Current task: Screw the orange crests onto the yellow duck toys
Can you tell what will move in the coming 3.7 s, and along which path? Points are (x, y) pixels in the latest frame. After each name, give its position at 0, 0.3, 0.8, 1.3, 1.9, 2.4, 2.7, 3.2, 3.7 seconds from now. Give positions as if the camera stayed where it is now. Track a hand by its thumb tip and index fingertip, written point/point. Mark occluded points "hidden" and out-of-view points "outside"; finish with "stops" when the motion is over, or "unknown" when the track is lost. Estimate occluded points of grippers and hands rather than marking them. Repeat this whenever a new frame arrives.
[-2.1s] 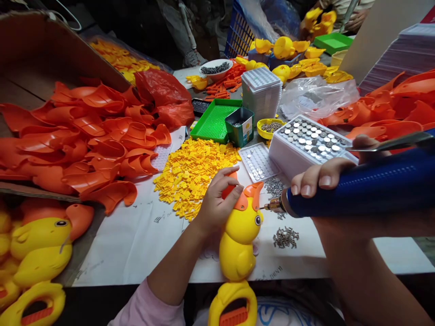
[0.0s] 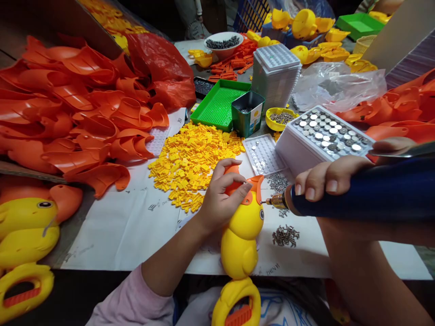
blue electric screwdriver: (364, 192) (362, 194) (359, 203) (377, 198) (382, 205) (380, 210) (379, 209) (366, 218) hidden
left hand: (249, 184)/(246, 187) (248, 184)/(246, 187) (249, 184)/(248, 187) (250, 190)/(251, 192) (251, 197)/(255, 200) (256, 201)/(255, 198) (261, 213)/(257, 183) (255, 207)/(258, 187) (256, 209)/(260, 186)

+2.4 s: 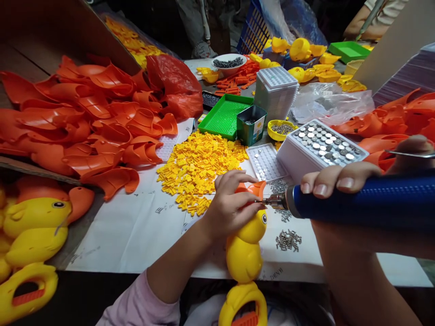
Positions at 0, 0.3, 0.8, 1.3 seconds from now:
blue electric screwdriver: (364, 202) (362, 201) (353, 207) hidden
left hand: (260, 204)/(260, 201) (264, 216)/(261, 188) (259, 211)/(262, 192) (260, 212)/(264, 191)
right hand: outside/(386, 190) (422, 193)/(367, 187) (413, 202)/(375, 201) unknown

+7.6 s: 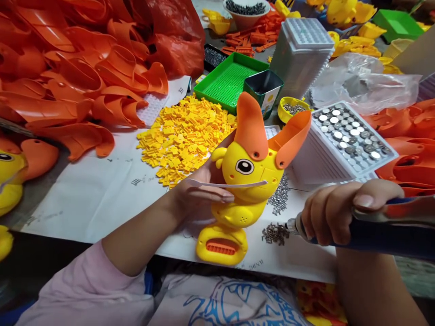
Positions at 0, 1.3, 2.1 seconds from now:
yellow duck toy with orange crest: (243, 188) (224, 193) (241, 219)
blue electric screwdriver: (370, 230) (392, 237) (394, 227)
left hand: (237, 200)/(248, 161) (229, 151)/(240, 145) (241, 187)/(233, 143)
right hand: (396, 216)/(368, 205) outside outside

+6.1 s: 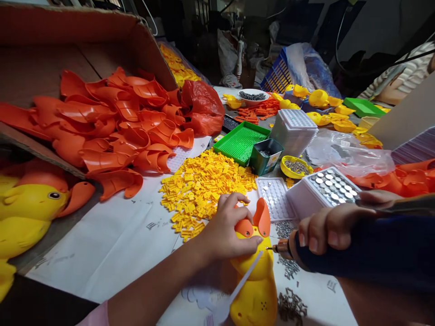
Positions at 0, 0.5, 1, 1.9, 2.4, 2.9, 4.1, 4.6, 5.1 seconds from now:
yellow duck toy with orange crest: (253, 276) (254, 282) (253, 288) (251, 297) (255, 290) (258, 293) (258, 287) (260, 291) (246, 303)
blue electric screwdriver: (367, 248) (368, 246) hidden outside (369, 281) (372, 259) (364, 232) (385, 255) (375, 237)
left hand: (257, 240)/(251, 228) (260, 239)/(249, 231) (259, 235)/(251, 228) (253, 246)/(253, 233) (251, 247)/(257, 230) (237, 248)/(252, 254) (235, 240)/(246, 226) (251, 226)/(238, 205) (269, 260)/(255, 235)
right hand: (401, 212)/(366, 218) (393, 232)/(340, 210) unknown

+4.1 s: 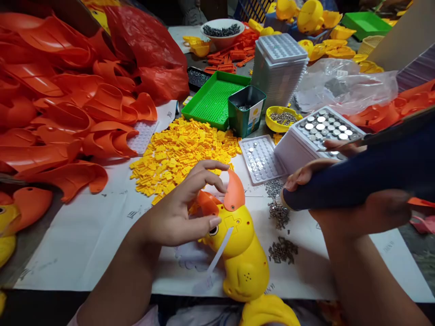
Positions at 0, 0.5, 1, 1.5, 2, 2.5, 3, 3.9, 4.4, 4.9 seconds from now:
yellow duck toy with orange crest: (243, 254) (250, 252) (232, 271) (234, 263) (233, 262) (232, 263) (237, 257) stops
blue electric screwdriver: (364, 177) (385, 198) hidden hidden (341, 190) (328, 191) (316, 191) (296, 202) (292, 216) hidden
left hand: (216, 213)/(224, 197) (234, 194)/(219, 175) (253, 226)/(235, 204) (236, 206)/(233, 210) (236, 204)/(231, 210) (235, 205)/(226, 207) (236, 187)/(237, 191) (237, 188)/(236, 195) stops

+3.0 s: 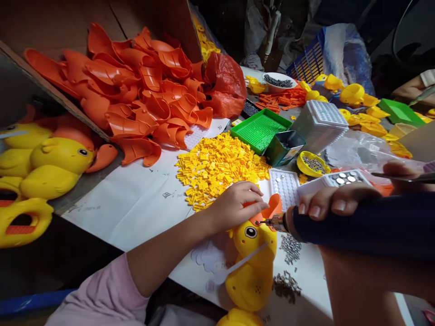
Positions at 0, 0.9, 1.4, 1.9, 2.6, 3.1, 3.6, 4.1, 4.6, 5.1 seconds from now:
blue electric screwdriver: (362, 226) (351, 227) (348, 234) (369, 232) (405, 229) (392, 232) (388, 231) (373, 228) (392, 230) (375, 210)
left hand: (267, 205)/(264, 208) (268, 206)/(262, 212) (270, 207)/(263, 213) (268, 207)/(262, 212) (267, 221)/(269, 215) (269, 218)/(268, 215) (269, 217)/(267, 213) (270, 216)/(271, 211) (268, 219)/(270, 213) (268, 231)/(261, 215)
right hand: outside/(393, 168) (434, 228)/(386, 173) (423, 239)/(337, 234) unknown

